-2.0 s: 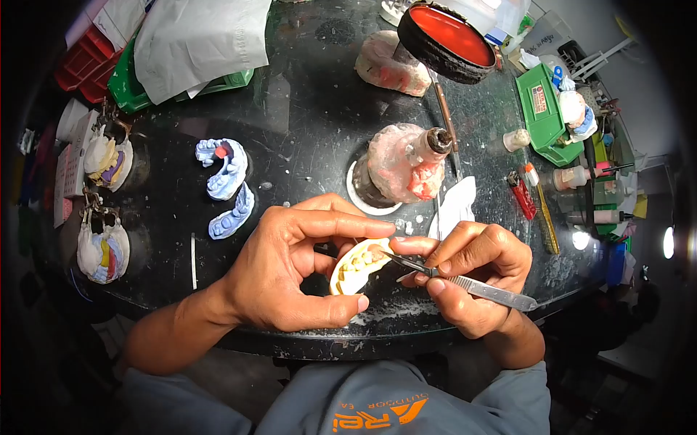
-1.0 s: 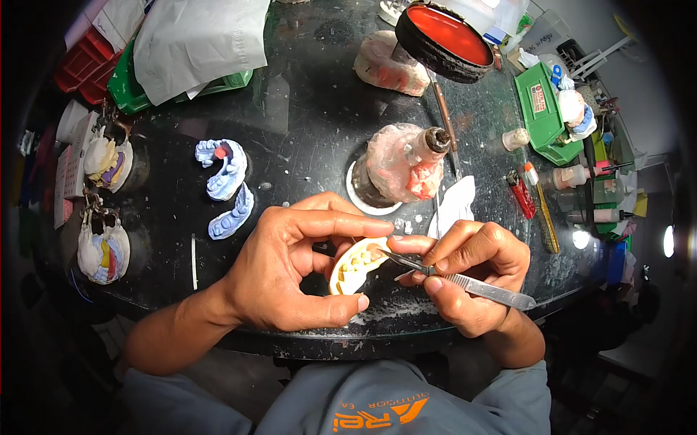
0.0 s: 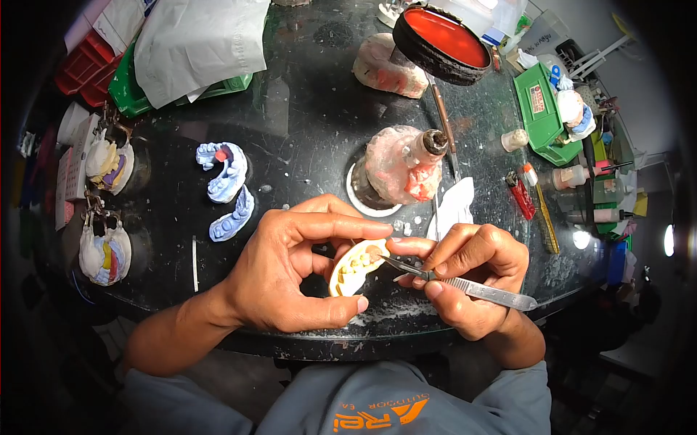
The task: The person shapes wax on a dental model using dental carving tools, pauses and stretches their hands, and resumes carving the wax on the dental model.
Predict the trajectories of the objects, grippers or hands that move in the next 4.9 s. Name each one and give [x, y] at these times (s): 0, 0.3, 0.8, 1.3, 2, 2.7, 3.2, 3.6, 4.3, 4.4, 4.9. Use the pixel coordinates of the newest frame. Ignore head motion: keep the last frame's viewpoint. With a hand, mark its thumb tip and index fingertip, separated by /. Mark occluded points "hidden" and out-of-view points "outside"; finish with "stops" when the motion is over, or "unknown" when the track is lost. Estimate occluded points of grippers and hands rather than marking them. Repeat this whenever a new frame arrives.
yellow dental model with pink wax: [356, 266] [360, 263] [371, 260] [369, 256] [360, 254] stops
flat-handled metal scalpel: [457, 283] [475, 271] [489, 226] [488, 225] [512, 252] [564, 87] [472, 272] [502, 220] [499, 213] [500, 217] [445, 292]
left hand: [354, 307]/[386, 231] [355, 305]/[384, 227] [367, 310]/[383, 223] [365, 300]/[377, 225] [365, 307]/[369, 220] [377, 305]/[373, 221] [373, 306]/[369, 215] stops
right hand: [426, 277]/[444, 274] [443, 266]/[462, 253] [465, 233]/[486, 202] [460, 235]/[485, 202] [485, 243]/[512, 228] [537, 61]/[533, 72] [450, 278]/[466, 255] [476, 222]/[502, 203] [476, 214]/[501, 191] [475, 222]/[502, 202] [424, 285]/[434, 277]

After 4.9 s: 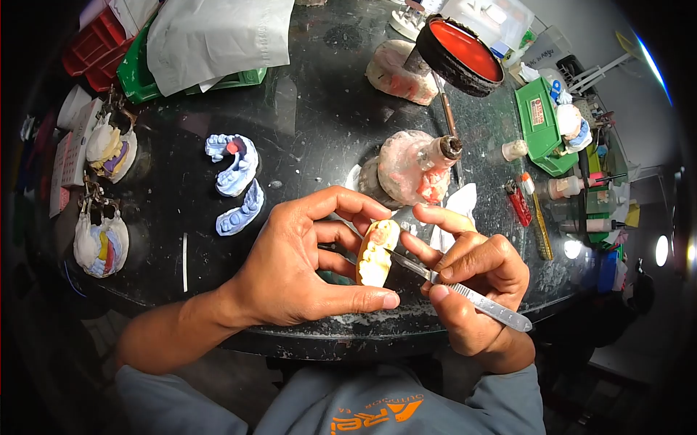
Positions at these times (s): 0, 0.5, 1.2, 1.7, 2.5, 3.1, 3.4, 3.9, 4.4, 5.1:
yellow dental model with pink wax: [377, 252] [376, 255] [376, 256] [384, 252] [391, 248] [382, 246] [378, 245] [379, 249] stops
flat-handled metal scalpel: [457, 288] [451, 288] [451, 287] [465, 282] [483, 273] [490, 263] [467, 276] [465, 276] stops
left hand: [384, 305]/[386, 217] [385, 310]/[387, 219] [383, 310]/[388, 220] [379, 291]/[392, 222] [368, 256]/[363, 232] [362, 213]/[368, 226] [365, 217]/[361, 222] unknown
right hand: [437, 282]/[447, 275] [430, 281]/[441, 276] [429, 280]/[442, 273] [445, 279]/[457, 268] [453, 262]/[476, 250] [466, 256]/[489, 244] [448, 271]/[468, 257] [442, 274]/[459, 270] stops

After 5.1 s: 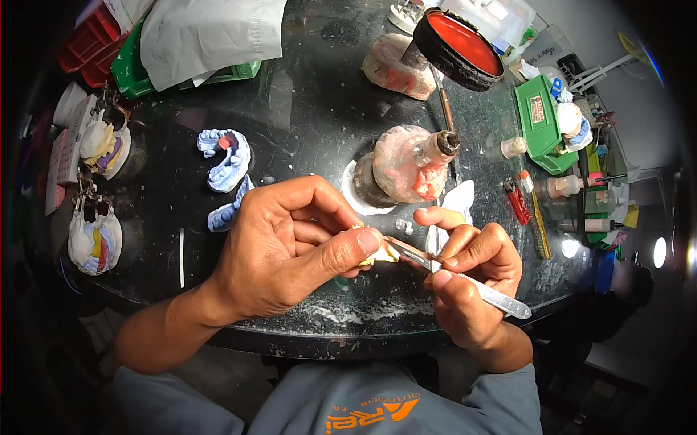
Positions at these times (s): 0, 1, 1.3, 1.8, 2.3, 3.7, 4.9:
yellow dental model with pink wax: [375, 250] [378, 251] [382, 259] [382, 262] hidden [383, 277] [360, 247]
flat-handled metal scalpel: [458, 277] [479, 284] [475, 303] [473, 309] [473, 308] [472, 292] [429, 304]
left hand: [364, 235]/[351, 227] [371, 280]/[365, 239] [370, 307]/[370, 254] [375, 307]/[374, 260] unknown
right hand: [437, 276]/[452, 271] [455, 278]/[471, 269] [452, 293]/[470, 292] [451, 297]/[470, 300] [451, 296]/[470, 299] [446, 279]/[472, 272] [402, 295]/[418, 283]

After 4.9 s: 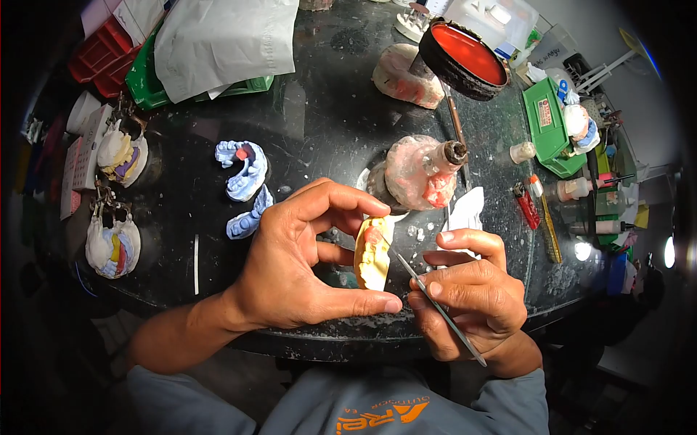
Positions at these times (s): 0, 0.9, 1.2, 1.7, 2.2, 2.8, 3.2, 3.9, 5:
yellow dental model with pink wax: [372, 253] [373, 255] [373, 256] [373, 255] [381, 255] [385, 254] [380, 244] [380, 242] [369, 237]
flat-handled metal scalpel: [438, 307] [439, 306] [439, 305] [440, 305] [479, 285] [498, 288] [544, 274] [531, 229] [511, 195]
thin double-ended metal wax carver: [448, 221] [448, 221] [448, 221] [448, 221] [448, 221] [448, 221] [448, 221] [448, 221] [473, 229]
left hand: [387, 308]/[383, 214] [387, 308]/[384, 215] [386, 309]/[385, 217] [387, 308]/[386, 217] [386, 311]/[391, 218] [366, 267]/[386, 224] [369, 281]/[384, 208] [385, 288]/[377, 198] [378, 276]/[381, 199]
right hand: [413, 298]/[427, 287] [414, 294]/[428, 289] [415, 296]/[427, 288] [414, 297]/[430, 289] [447, 284]/[463, 272] [450, 286]/[472, 273] [498, 253]/[519, 249] [512, 223]/[517, 215] [470, 235]/[481, 231]

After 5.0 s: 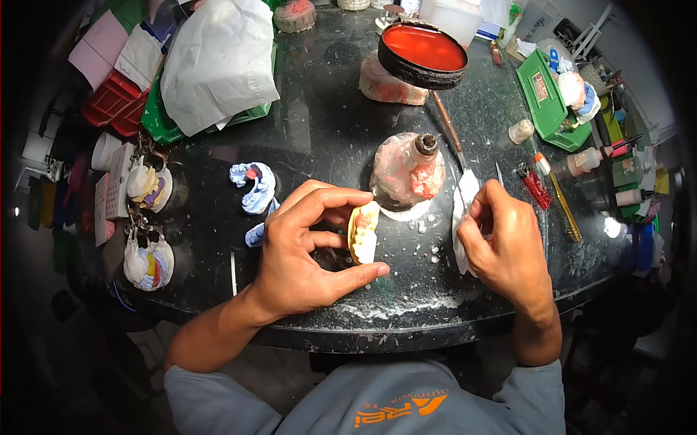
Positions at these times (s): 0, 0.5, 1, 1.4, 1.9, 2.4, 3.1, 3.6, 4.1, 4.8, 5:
yellow dental model with pink wax: [363, 233] [364, 234] [363, 233] [366, 234] [369, 241] [373, 246] [373, 256] [372, 257] [372, 257] [376, 255] [379, 251]
thin double-ended metal wax carver: [466, 215] [474, 222] [467, 213] [473, 199] [470, 273] [443, 291] [431, 299] [428, 299] [428, 300] [437, 301] [449, 278]
left hand: [377, 268]/[368, 197] [379, 272]/[370, 199] [378, 273]/[368, 198] [379, 279]/[370, 198] [372, 285]/[379, 205] [376, 293]/[384, 211] [380, 306]/[388, 222] [381, 307]/[388, 222] [381, 306]/[388, 222] [378, 305]/[388, 219] [376, 297]/[387, 220]
right hand: [468, 222]/[479, 216] [467, 220]/[471, 212] [467, 219]/[468, 212] [480, 221]/[476, 208] [465, 283]/[499, 263] [425, 281]/[439, 273] [420, 285]/[433, 288] [418, 285]/[431, 289] [417, 285]/[430, 288] [422, 286]/[433, 286] [436, 263]/[451, 256]

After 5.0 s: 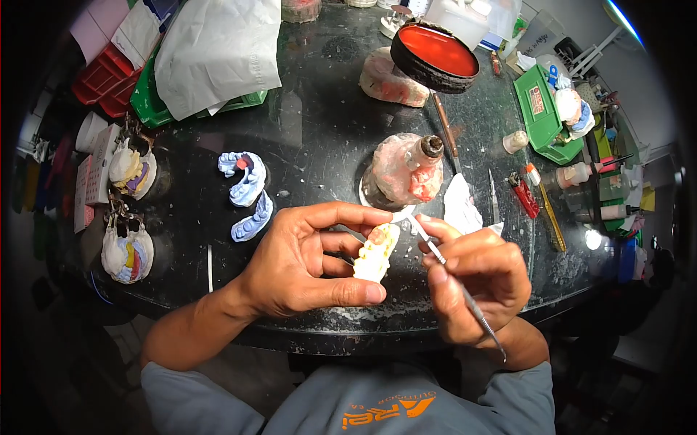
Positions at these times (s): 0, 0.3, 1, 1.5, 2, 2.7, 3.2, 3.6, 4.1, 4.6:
thin double-ended metal wax carver: [456, 282] [493, 226] [459, 285] [446, 302] [444, 303] [448, 305] [451, 309] [459, 304] [493, 227] [454, 301]
left hand: [373, 299]/[383, 221] [367, 279]/[385, 224] [350, 255]/[381, 241] [361, 282]/[380, 220] [361, 283]/[380, 222] [365, 294]/[380, 222] [371, 311]/[388, 217] [369, 313]/[386, 219] [375, 308]/[387, 219] [379, 305]/[389, 221]
right hand: [436, 267]/[453, 260] [467, 230]/[488, 204] [434, 283]/[436, 273] [429, 291]/[439, 284] [426, 291]/[439, 289] [431, 294]/[445, 291] [435, 297]/[447, 294] [442, 283]/[454, 275] [464, 226]/[485, 208] [434, 287]/[448, 289]

